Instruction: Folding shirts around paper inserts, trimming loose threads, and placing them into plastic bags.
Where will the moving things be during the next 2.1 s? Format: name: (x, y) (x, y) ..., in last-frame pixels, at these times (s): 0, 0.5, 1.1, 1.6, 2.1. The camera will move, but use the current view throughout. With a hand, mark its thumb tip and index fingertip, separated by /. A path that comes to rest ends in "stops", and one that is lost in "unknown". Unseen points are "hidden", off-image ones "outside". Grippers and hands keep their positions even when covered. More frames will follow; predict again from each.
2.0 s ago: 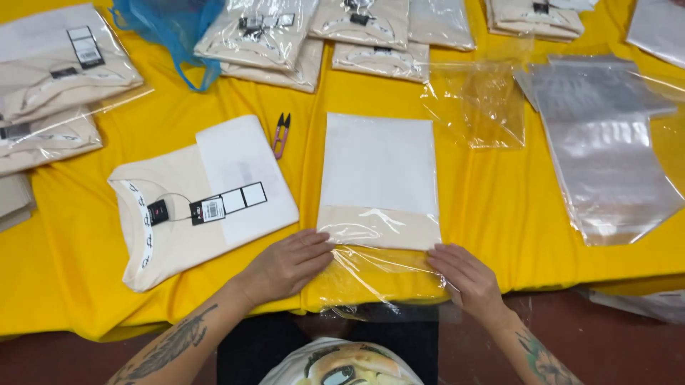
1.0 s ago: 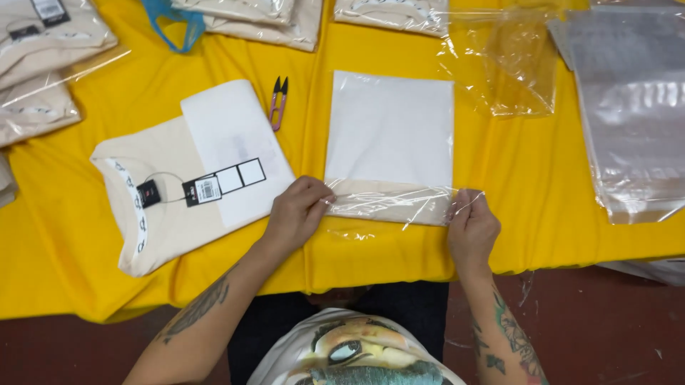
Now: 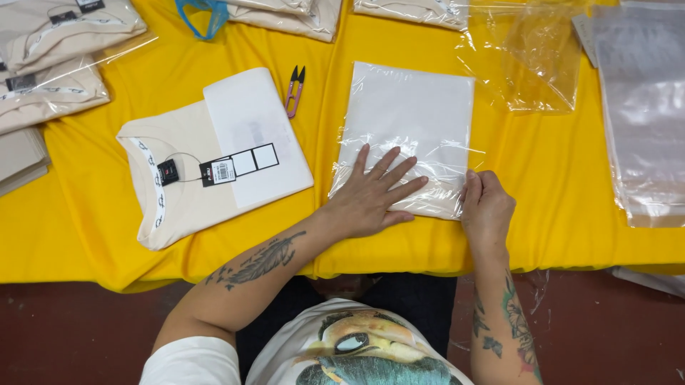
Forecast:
cream and white shirt in clear plastic bag: (407, 140) (410, 137) (418, 159) (289, 10) outside
left hand: (414, 218)/(424, 183) (397, 188)/(390, 152) (356, 227)/(366, 171) (280, 74)/(274, 60) (535, 156)/(561, 135)
right hand: (478, 173)/(468, 185) (491, 164)/(502, 153) (454, 160)/(458, 139) (369, 100)/(372, 88) (366, 99)/(366, 90)

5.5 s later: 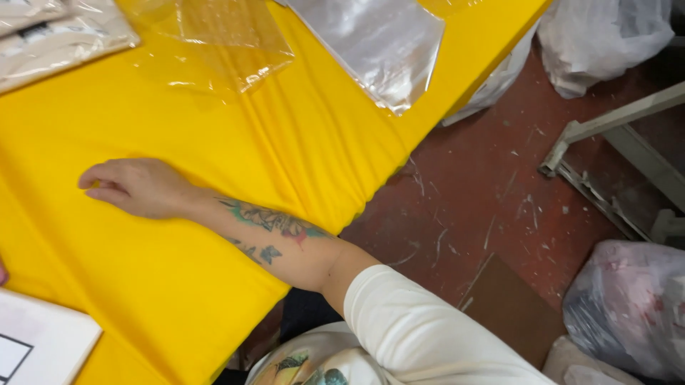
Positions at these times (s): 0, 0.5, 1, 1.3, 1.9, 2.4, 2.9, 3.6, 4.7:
folded cream and white shirt with tags: (32, 344) (32, 344) (32, 344) (32, 344) (4, 369) (27, 336) (131, 255) (172, 236) (176, 250)
right hand: (90, 190)/(81, 181) (91, 188)/(83, 180) (87, 192)/(74, 184) (92, 192)/(80, 185) (64, 238)/(53, 226) outside (116, 264)/(68, 224) (177, 209)/(146, 174) (123, 160)/(112, 132)

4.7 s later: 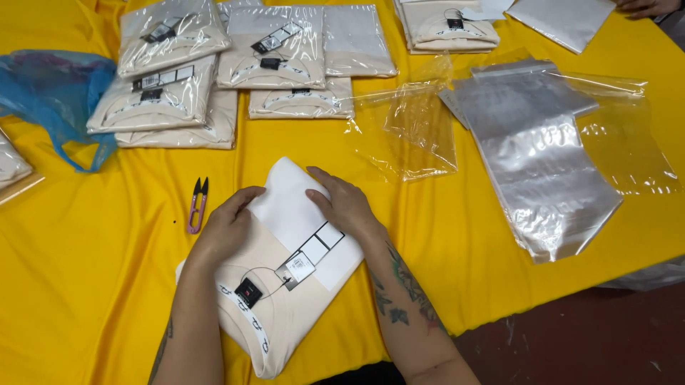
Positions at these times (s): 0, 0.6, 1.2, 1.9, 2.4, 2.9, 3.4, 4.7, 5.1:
left hand: (244, 212)/(259, 190) (250, 204)/(250, 200) stops
right hand: (309, 191)/(310, 169) (312, 191)/(319, 178) (310, 190)/(314, 172) (313, 196)/(321, 182) (305, 202)/(320, 181) (307, 203)/(324, 186) stops

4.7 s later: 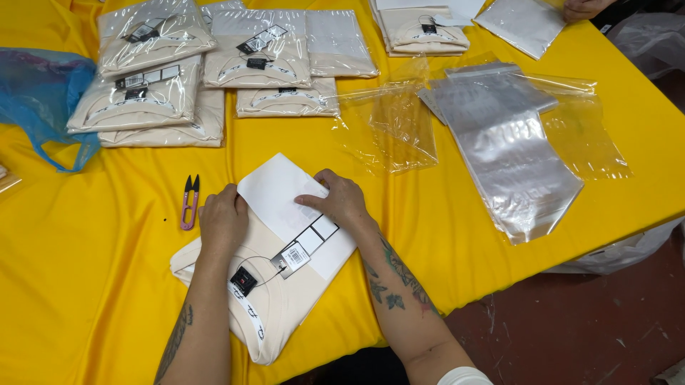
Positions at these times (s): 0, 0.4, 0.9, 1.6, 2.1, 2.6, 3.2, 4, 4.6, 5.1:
right hand: (300, 196)/(317, 182) (300, 198)/(317, 184) (300, 199)/(317, 185) (300, 199)/(317, 184) (300, 198)/(317, 184) (300, 198)/(317, 183) (300, 199)/(316, 184) (300, 199)/(317, 184) (304, 191)/(316, 183) (304, 181)/(316, 153)

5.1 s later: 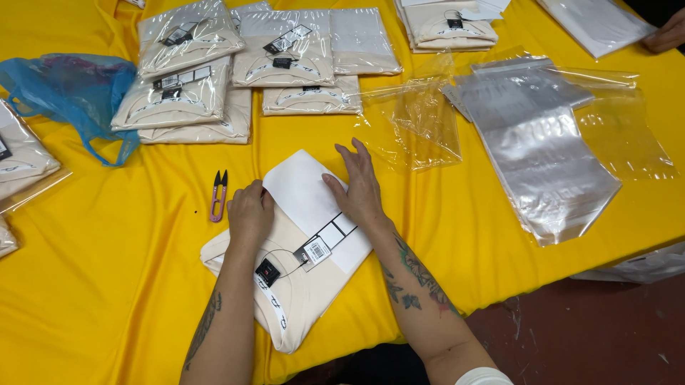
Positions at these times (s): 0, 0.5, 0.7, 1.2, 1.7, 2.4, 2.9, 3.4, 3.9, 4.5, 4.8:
right hand: (326, 175)/(338, 148) (320, 181)/(329, 153) (319, 189)/(321, 172) (450, 145)/(442, 148) (470, 140)/(448, 148) (455, 138)/(431, 134) (449, 139)/(430, 144) (434, 137)/(422, 145) (438, 135)/(423, 146) (439, 137)/(424, 150) (431, 136)/(415, 141)

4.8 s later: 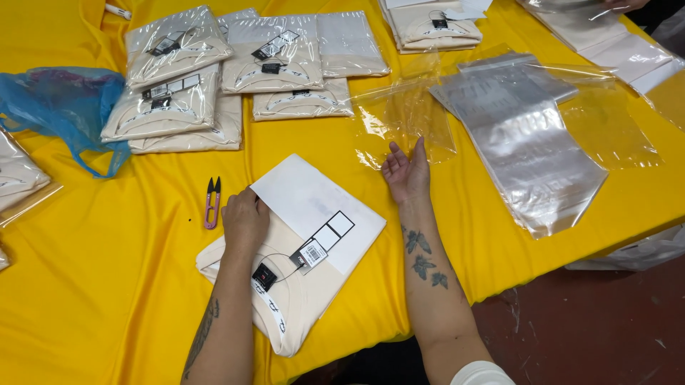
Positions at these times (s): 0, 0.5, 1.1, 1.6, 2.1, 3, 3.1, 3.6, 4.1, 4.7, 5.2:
left hand: (260, 201)/(260, 200) (259, 200)/(261, 202) (261, 203)/(263, 201) (251, 183)/(247, 177) (268, 198)/(263, 181) (270, 196)/(266, 185) (270, 197)/(265, 185) (262, 198)/(264, 182) (270, 195)/(271, 198) (272, 202)/(263, 179) (273, 198)/(268, 184)
right hand: (422, 139)/(407, 144) (415, 140)/(402, 142) (335, 187)/(334, 175) (338, 183)/(337, 178) (340, 182)/(342, 184) (330, 203)/(328, 182) (326, 201)/(329, 175) (326, 196)/(329, 181) (333, 190)/(337, 182) (332, 189)/(333, 179) (333, 188)/(335, 187)

